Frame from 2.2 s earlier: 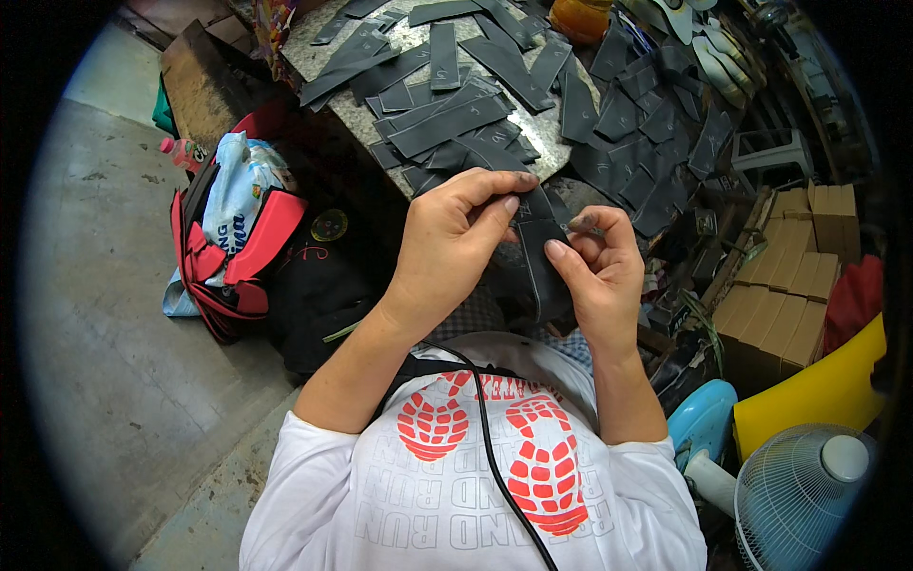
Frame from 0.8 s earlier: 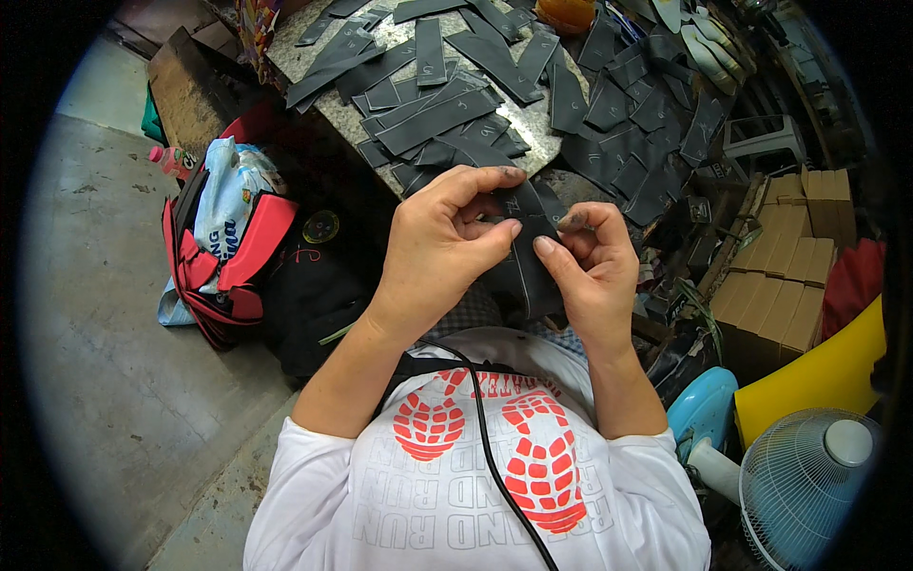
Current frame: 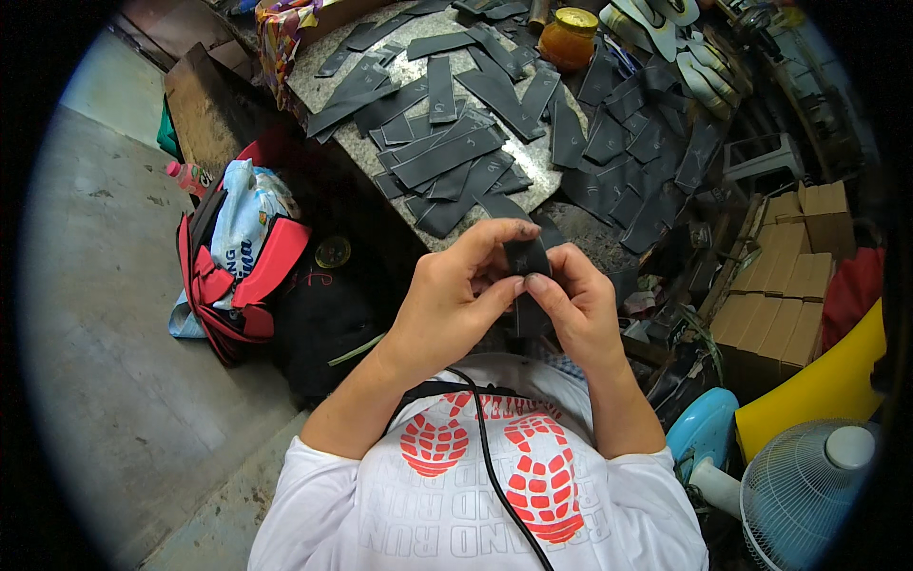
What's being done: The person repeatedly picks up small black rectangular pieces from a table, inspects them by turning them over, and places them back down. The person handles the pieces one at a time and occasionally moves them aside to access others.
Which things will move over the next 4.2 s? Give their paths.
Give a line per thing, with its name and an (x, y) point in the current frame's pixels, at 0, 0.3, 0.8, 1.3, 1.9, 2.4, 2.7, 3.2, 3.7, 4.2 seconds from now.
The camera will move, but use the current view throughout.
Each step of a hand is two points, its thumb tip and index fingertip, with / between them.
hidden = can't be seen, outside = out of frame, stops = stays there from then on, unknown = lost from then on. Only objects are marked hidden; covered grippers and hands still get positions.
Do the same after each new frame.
long black glued leather strap: (525, 264) (531, 280) (553, 265) (530, 263) (527, 276) (531, 247) (536, 267) (529, 263) (535, 267) (568, 219)
left hand: (519, 285)/(525, 231) (518, 302)/(523, 246) (510, 297)/(509, 267) (508, 265)/(504, 255) (491, 261)/(495, 248) (495, 266)/(494, 255) (508, 280)/(508, 270) (498, 270)/(521, 275) (499, 270)/(507, 266) (516, 320)/(520, 305)
right hand: (531, 275)/(530, 275) (528, 297)/(532, 301) (582, 236)/(578, 211) (528, 277)/(535, 253) (516, 288)/(519, 253) (555, 268)/(549, 235) (544, 246)/(546, 251) (569, 202)/(567, 219) (574, 250)/(572, 216) (605, 173)/(592, 162)

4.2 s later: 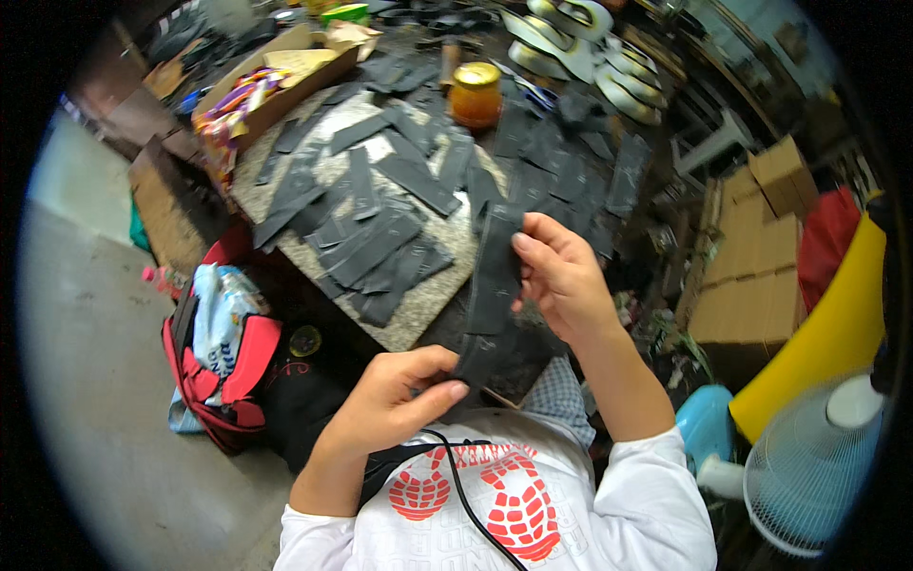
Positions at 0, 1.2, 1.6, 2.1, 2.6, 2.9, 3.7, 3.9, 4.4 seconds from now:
long black glued leather strap: (492, 285) (384, 71) (354, 106) stops
black leather strip with angled end: hidden hidden hidden hidden hidden hidden (549, 166) (550, 165) (582, 152)
left hand: (460, 389)/(462, 374) (445, 312)/(447, 290) (446, 308)/(444, 286) (391, 303)/(391, 286) (437, 309)/(446, 289) (434, 309)/(442, 289) (440, 311)/(444, 293) (386, 280)/(385, 262) (261, 197)/(260, 187)
right hand: (517, 235)/(505, 225) (399, 85)/(396, 81) (395, 104)/(391, 90) (535, 217)/(527, 203) (607, 236)/(606, 223) (573, 204)/(577, 197) (554, 175)/(560, 165) (550, 170)/(557, 162) (582, 148)/(586, 139)

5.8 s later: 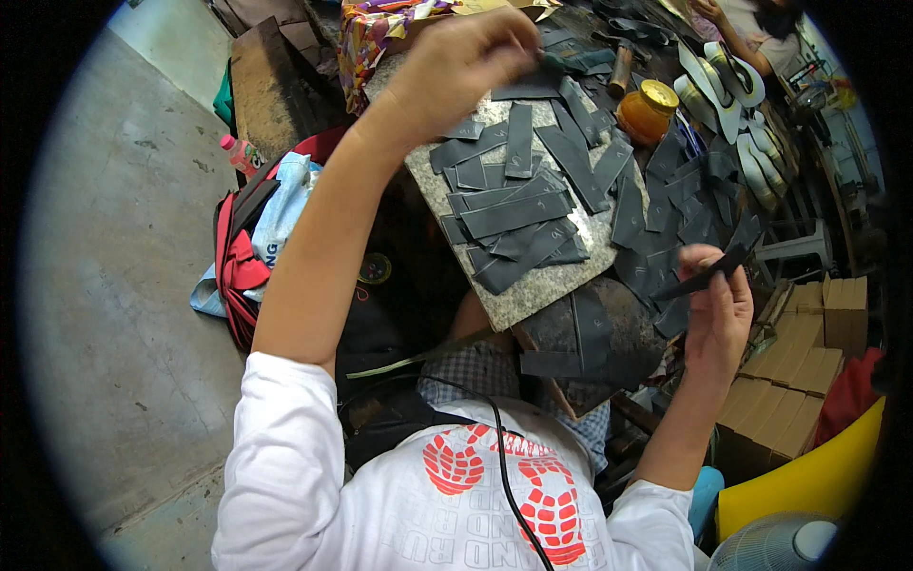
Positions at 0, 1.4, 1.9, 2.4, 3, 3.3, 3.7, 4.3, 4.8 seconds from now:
black leather strip with angled end: (705, 276) (560, 369) (559, 359) (560, 359) (573, 377) (585, 370) (601, 348) (607, 339) (618, 324)
black rectangular leather strip: (525, 69) (531, 240) (534, 236) (532, 235) (575, 257) (602, 297) (640, 281) (640, 275) (671, 274)
black leather strip marked 5: (519, 141) (519, 141) (519, 141) (519, 141) (519, 141) (519, 141) (519, 141) (528, 158) (533, 151)
left hand: (517, 60)/(520, 46) (538, 281)/(553, 263) (541, 283)/(558, 263) (548, 300)/(559, 269) (564, 340)/(586, 274) (556, 234)/(557, 202) (487, 142)/(484, 134) (492, 155)/(488, 150) (515, 160)/(540, 164)
right hand: (718, 277)/(706, 256) (571, 335)/(572, 337) (573, 326)/(574, 327) (569, 325)/(576, 329) (580, 340)/(577, 342) (601, 331)/(605, 305) (621, 330)/(629, 299) (627, 329)/(634, 299) (627, 329)/(649, 292)

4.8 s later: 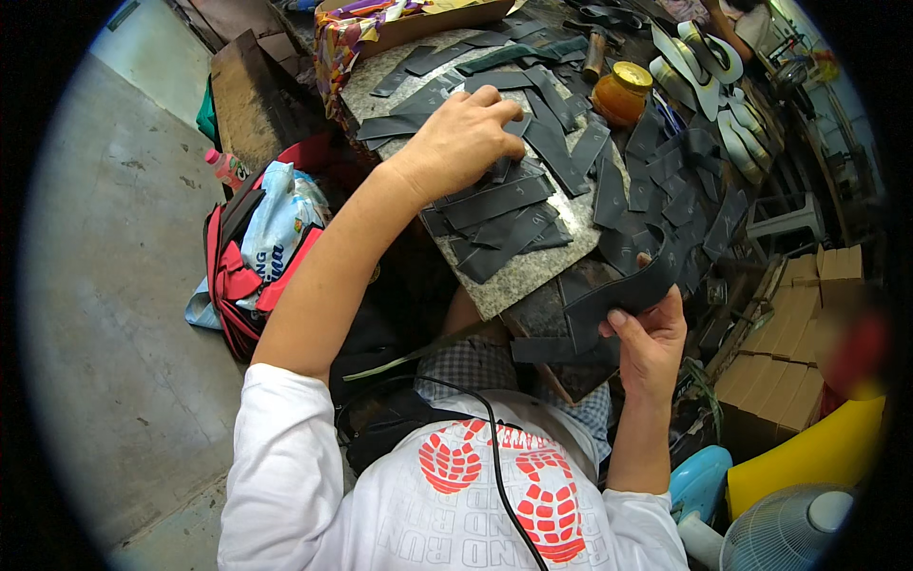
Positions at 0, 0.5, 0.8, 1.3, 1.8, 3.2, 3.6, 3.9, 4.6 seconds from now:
black leather strip with angled end: (606, 304) (631, 261) (615, 278) (634, 284) (562, 313) (586, 356) (597, 354) stops
black rectangular leather strip: (656, 250) (646, 228) (631, 243) (643, 251) (609, 214) (574, 273) stops
black leather strip marked 5: (509, 140) (501, 188) (494, 226) (497, 263) (492, 319) (511, 343) (528, 339) (547, 338) (531, 345)
left hand: (493, 151)/(517, 153) (496, 111)/(501, 111) (491, 203)/(507, 163) (514, 251)/(520, 208) (508, 305)/(512, 282) (507, 323)/(531, 286) (515, 345)/(542, 308) (539, 338)/(564, 286) (520, 336)/(547, 284)
right hand: (616, 309)/(635, 270) (637, 269)/(646, 244) (628, 273)/(627, 247) (639, 283)/(648, 256) (563, 329)/(569, 276) (595, 345)/(586, 346) (600, 340)/(625, 327) (612, 321)/(631, 304) (625, 324)/(629, 302)

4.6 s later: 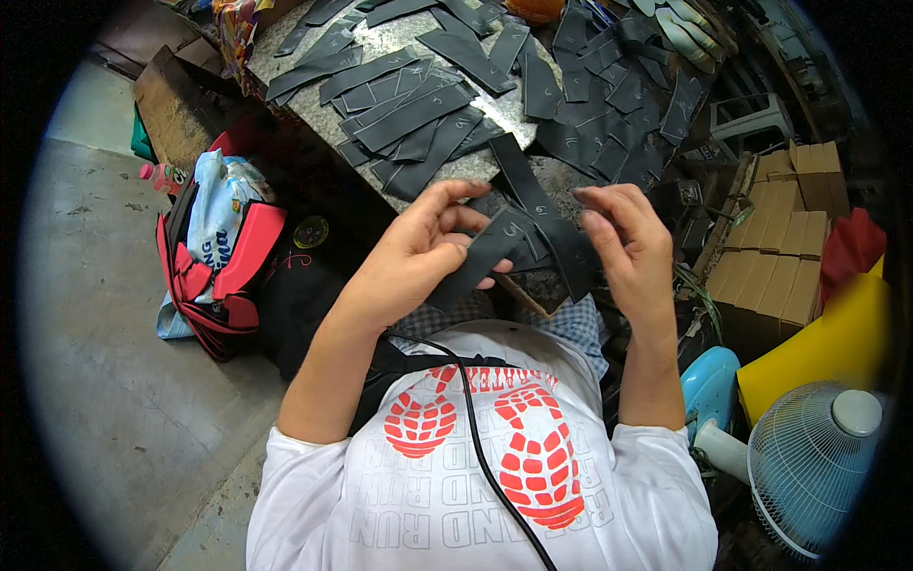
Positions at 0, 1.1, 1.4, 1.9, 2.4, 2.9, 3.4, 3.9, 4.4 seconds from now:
black leather strip with angled end: (569, 254) (569, 254) (569, 254) (566, 252) (574, 235) (511, 206) (510, 208) (510, 210) (517, 216)
black rectangular leather strip: (516, 171) (516, 171) (516, 171) (514, 169) (582, 146) (552, 149) (553, 149) (555, 151) (547, 159)
black leather strip marked 5: (481, 257) (500, 247) (527, 326) (476, 278) (471, 267) (464, 274) (462, 279) (465, 280) (480, 273)
left hand: (467, 250)/(487, 190) (465, 237)/(444, 172) (519, 338)/(535, 293) (485, 259)/(487, 241) (481, 240)/(485, 223) (483, 235)/(490, 227) (484, 239)/(488, 231) (487, 231)/(495, 233) (496, 234)/(502, 236)
right hand: (585, 216)/(585, 192) (557, 247)/(565, 207) (545, 336)/(547, 304) (573, 283)/(593, 249) (578, 244)/(589, 227) (529, 206)/(534, 188) (527, 208)/(534, 191) (527, 211)/(536, 195) (511, 236)/(522, 186)

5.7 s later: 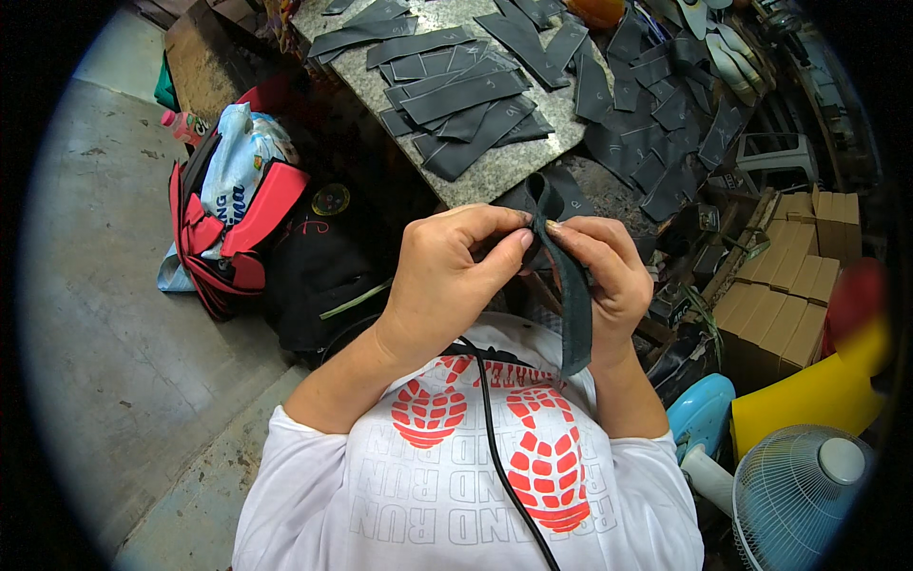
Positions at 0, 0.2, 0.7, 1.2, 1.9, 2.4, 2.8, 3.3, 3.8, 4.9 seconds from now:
black leather strip with angled end: (539, 207) (541, 207) (547, 203) (560, 244) (568, 220) (541, 208) (582, 175) outside outside outside
black rectangular leather strip: (573, 307) (576, 311) (557, 312) (554, 260) (499, 273) (503, 245) (669, 104) outside outside outside
black leather strip marked 5: (519, 250) (519, 254) hidden hidden hidden hidden (499, 225) outside outside outside
left hand: (523, 237)/(523, 225) (519, 239)/(522, 227) (527, 241)/(526, 224) (520, 259)/(525, 249) (506, 233)/(522, 254) (489, 242)/(502, 258) (492, 215)/(482, 246) unknown
right hand: (540, 264)/(556, 226) (540, 264)/(557, 224) (538, 265)/(550, 223) (560, 238)/(563, 219) (563, 221)/(565, 214) (554, 247)/(563, 188) (634, 141)/(619, 124) (631, 200)/(612, 194) (657, 240)/(646, 237) (553, 41)/(546, 27)

